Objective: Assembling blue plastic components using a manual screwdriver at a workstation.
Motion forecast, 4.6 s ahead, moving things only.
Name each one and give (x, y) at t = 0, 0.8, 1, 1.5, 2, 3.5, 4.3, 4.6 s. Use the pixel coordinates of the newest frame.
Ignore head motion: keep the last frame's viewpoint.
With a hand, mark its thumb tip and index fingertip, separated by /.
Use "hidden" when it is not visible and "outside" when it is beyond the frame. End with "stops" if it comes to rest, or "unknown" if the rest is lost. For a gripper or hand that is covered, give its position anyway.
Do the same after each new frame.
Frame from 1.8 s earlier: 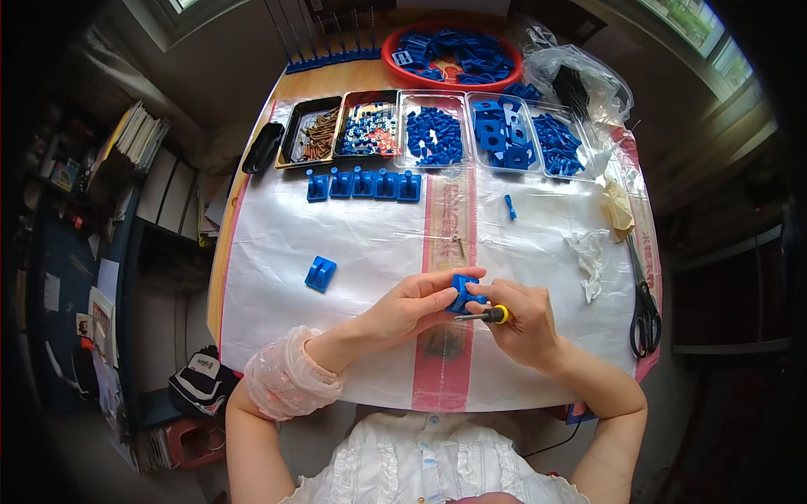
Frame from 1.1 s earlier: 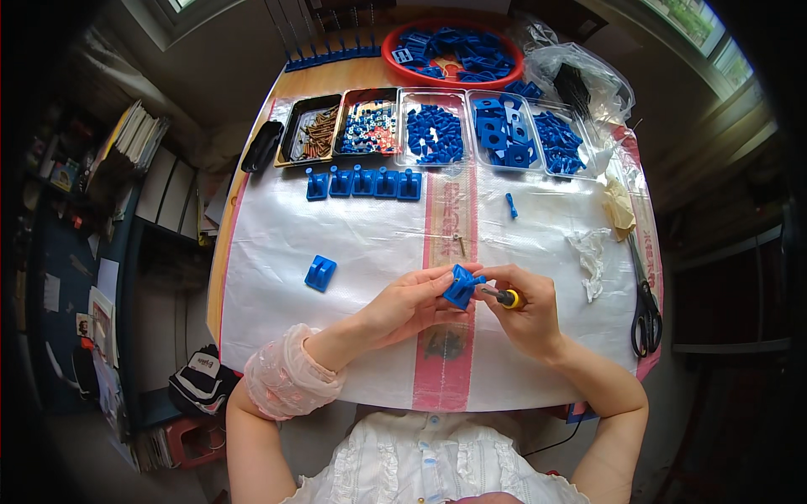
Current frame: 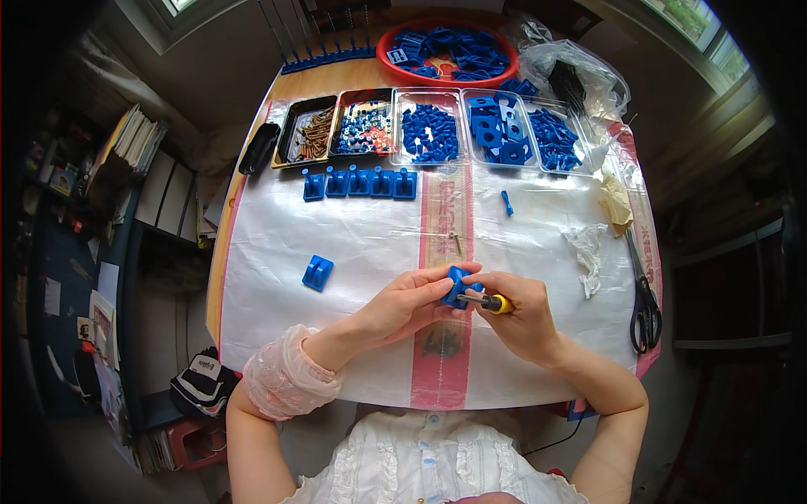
yellow-handled screwdriver: (490, 302) (494, 300) (494, 291) (513, 266) (512, 252) (494, 293) (500, 286) (506, 278)
blue plastic base with lever: (459, 289) (454, 282) (449, 276) (447, 276) (445, 265) (448, 276) (453, 274) (463, 270)
left hand: (451, 276)/(478, 267) (443, 268)/(471, 260) (433, 261)/(464, 258) (432, 256)/(466, 257) (432, 254)/(454, 239) (455, 289)/(461, 272) (443, 285)/(441, 248) (320, 425)/(331, 401)
right hand: (468, 304)/(467, 280) (468, 299)/(467, 263) (470, 292)/(472, 252) (484, 261)/(484, 244) (487, 251)/(482, 246) (467, 296)/(464, 277) (470, 286)/(472, 273) (479, 274)/(478, 261)

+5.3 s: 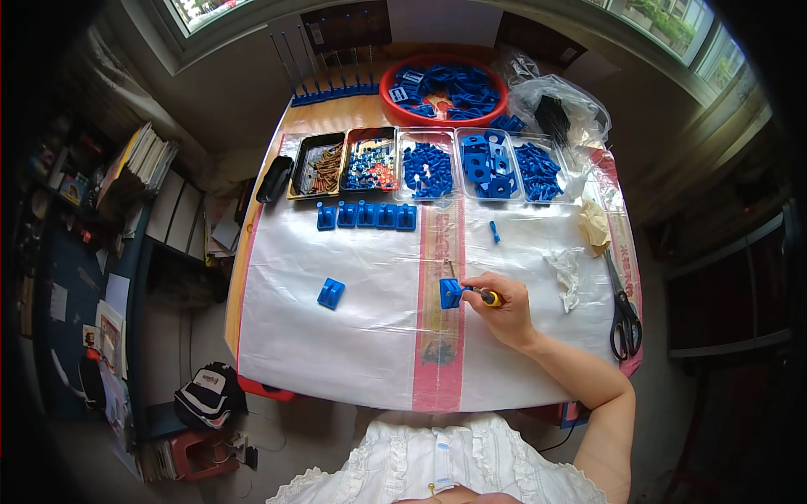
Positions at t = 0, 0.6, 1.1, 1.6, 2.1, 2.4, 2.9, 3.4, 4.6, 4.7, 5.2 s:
yellow-handled screwdriver: (487, 296) (485, 299) (483, 298) (483, 296) (481, 300) (484, 299) (485, 291) (471, 278) (458, 293) stops
blue plastic base with lever: (450, 292) (449, 296) (447, 294) (449, 295) (448, 305) (430, 292) (435, 285) (427, 273) (417, 275) stops
left hand: (353, 447)/(353, 453) (351, 443)/(349, 449) (349, 441)/(345, 446) (381, 384)/(382, 369) (452, 311)/(454, 292) (431, 292)/(434, 281) (424, 273)/(438, 268) (418, 266)/(428, 259) (416, 269)/(426, 267) stops
right hand: (465, 295)/(463, 284) (465, 301)/(463, 286) (463, 299)/(459, 286) (464, 299)/(462, 289) (461, 303)/(461, 293) (462, 301)/(463, 287) (465, 294)/(464, 280) (470, 289)/(477, 275) (473, 302)/(462, 294) stops

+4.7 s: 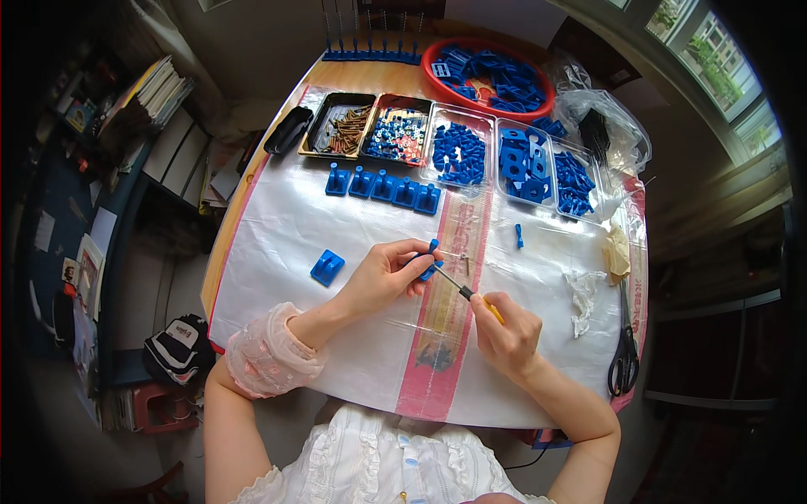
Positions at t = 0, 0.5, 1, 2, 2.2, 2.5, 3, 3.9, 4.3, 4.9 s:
yellow-handled screwdriver: (470, 296) (469, 297) (469, 293) (461, 300) (461, 301) (458, 301) (458, 301) (458, 303) (458, 302) (496, 282)
blue plastic base with lever: (429, 266) (427, 265) (426, 260) (316, 179) stops
left hand: (431, 261)/(441, 259) (430, 261)/(440, 259) (429, 251)/(438, 244) (313, 177)/(312, 169) (315, 177)/(315, 167) (315, 177)/(316, 169) (312, 175)/(310, 167) (318, 187)/(317, 167) (319, 186)/(318, 166) (322, 253)/(305, 247)

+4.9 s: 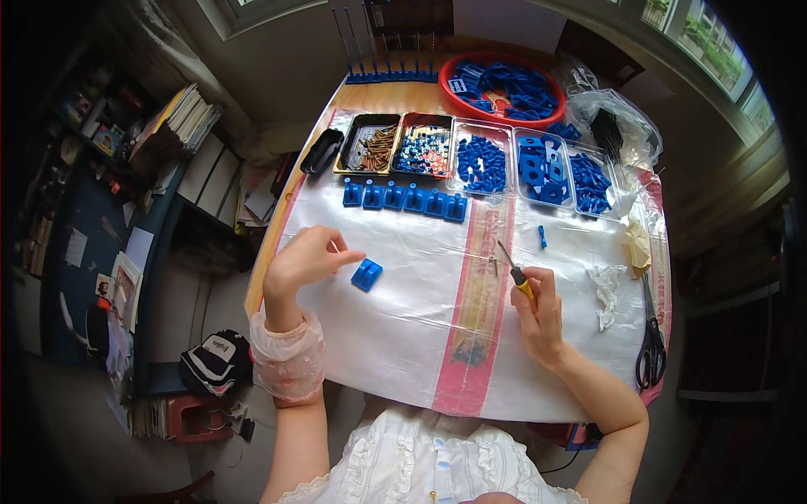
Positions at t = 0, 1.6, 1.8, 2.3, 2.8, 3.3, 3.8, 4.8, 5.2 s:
yellow-handled screwdriver: (521, 280) (550, 232) (537, 235) (518, 240) (513, 241) (514, 242) (514, 241) (504, 264) (502, 265)
blue plastic square base: (367, 275) (463, 273) (463, 271) (472, 271) (473, 274) (473, 273) (472, 265) stops
small blue plastic lever pin: (542, 237) (542, 237) (526, 236) (502, 245) (488, 255) (489, 261) (486, 257) (478, 260) (479, 262)
left hand: (358, 263)/(342, 259) (462, 288)/(463, 261) (462, 285)/(461, 259) (473, 283)/(471, 262) (471, 286)/(481, 256) (470, 281)/(475, 256) (469, 263)/(480, 249) (465, 255)/(478, 245) (471, 265)/(485, 258)
right hand: (514, 290)/(522, 274) (538, 242)/(553, 238) (534, 243)/(544, 241) (512, 251)/(515, 248) (494, 245)/(495, 250) (495, 249)/(497, 255) (494, 247)/(493, 247) (485, 269)/(486, 258) (486, 270)/(484, 260)

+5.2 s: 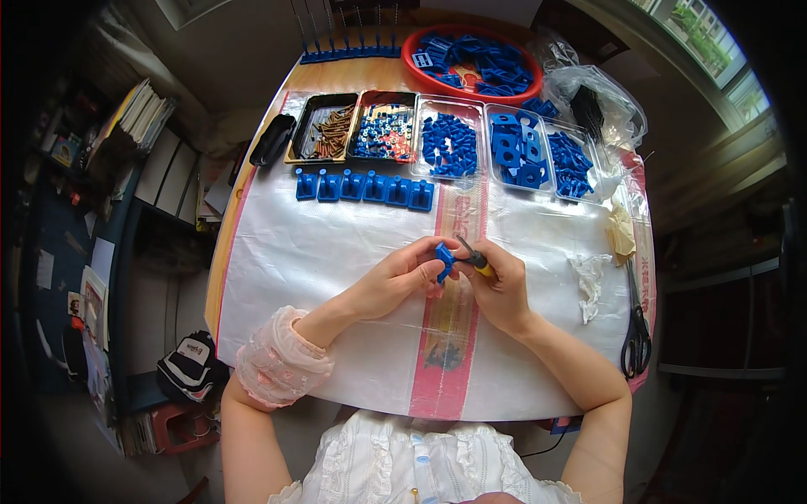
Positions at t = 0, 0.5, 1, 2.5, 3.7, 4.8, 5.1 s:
left hand: (443, 262)/(459, 251) (442, 261)/(458, 254) (443, 264)/(461, 254) (431, 247)/(455, 245) stops

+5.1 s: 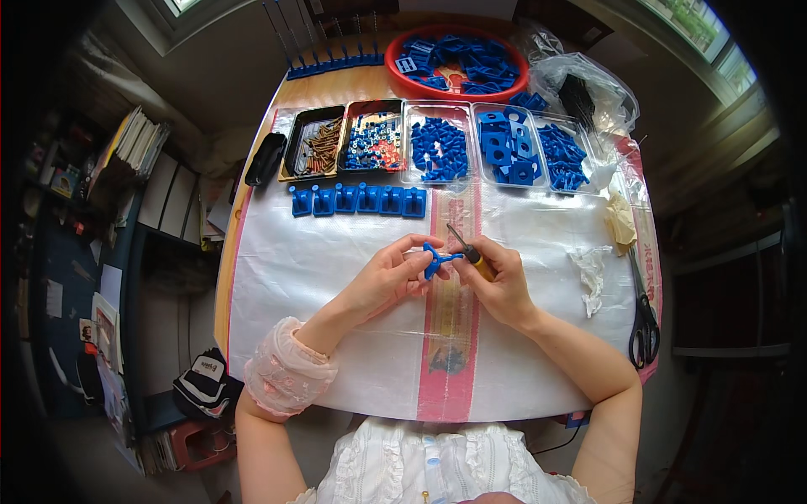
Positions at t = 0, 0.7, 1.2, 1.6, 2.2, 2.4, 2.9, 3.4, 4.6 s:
yellow-handled screwdriver: (473, 256) (475, 254) (475, 255) (497, 233) (505, 234) (505, 237) stops
small blue plastic lever pin: (451, 257) (453, 255) (454, 256) (445, 237) (437, 228) (438, 228) (438, 229) (436, 228) (450, 243)
left hand: (428, 252)/(444, 246) (431, 258)/(441, 251) (433, 263)/(441, 252) (425, 248)/(432, 236) (424, 247)/(426, 234) (423, 248)/(427, 235) (422, 246)/(427, 235) (424, 250)/(427, 236) (438, 274)/(435, 248)
right hand: (457, 265)/(454, 254) (458, 262)/(454, 252) (457, 263)/(456, 251) (483, 239)/(488, 218) (510, 241)/(516, 234) (508, 242)/(513, 233) (469, 268)/(473, 256) (477, 269)/(476, 267) (454, 286)/(455, 279)

